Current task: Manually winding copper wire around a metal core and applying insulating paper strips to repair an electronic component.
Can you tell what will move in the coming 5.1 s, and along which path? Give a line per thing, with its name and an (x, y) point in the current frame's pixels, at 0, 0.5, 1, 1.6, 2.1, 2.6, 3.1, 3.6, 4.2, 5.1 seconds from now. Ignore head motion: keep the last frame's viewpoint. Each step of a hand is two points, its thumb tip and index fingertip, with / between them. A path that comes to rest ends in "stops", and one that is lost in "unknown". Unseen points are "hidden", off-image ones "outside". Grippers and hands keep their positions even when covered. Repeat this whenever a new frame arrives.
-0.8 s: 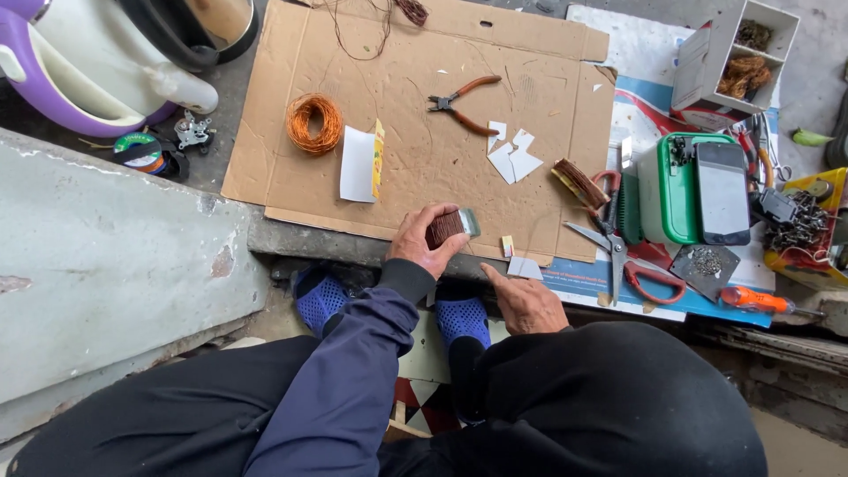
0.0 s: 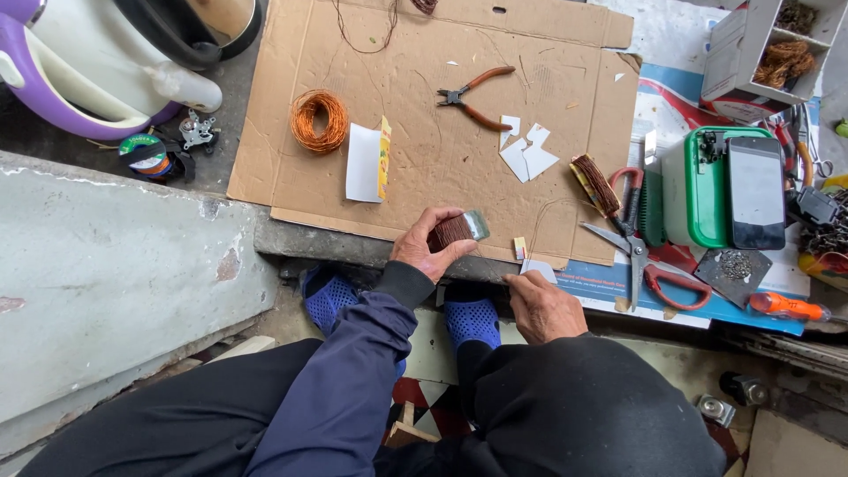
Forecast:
thin copper wire strand: (506, 276) (509, 284) (505, 281) (500, 272) (473, 220) (474, 224) (472, 220) (464, 216) (464, 209) hidden
right hand: (513, 293)/(502, 278) (512, 289)/(511, 280) (510, 294)/(500, 276) (509, 280)/(505, 273) (479, 215)/(478, 213) (480, 217)/(482, 218) (481, 212)/(483, 213) (473, 206)/(474, 209) (468, 200)/(469, 198) (463, 203)/(465, 202)

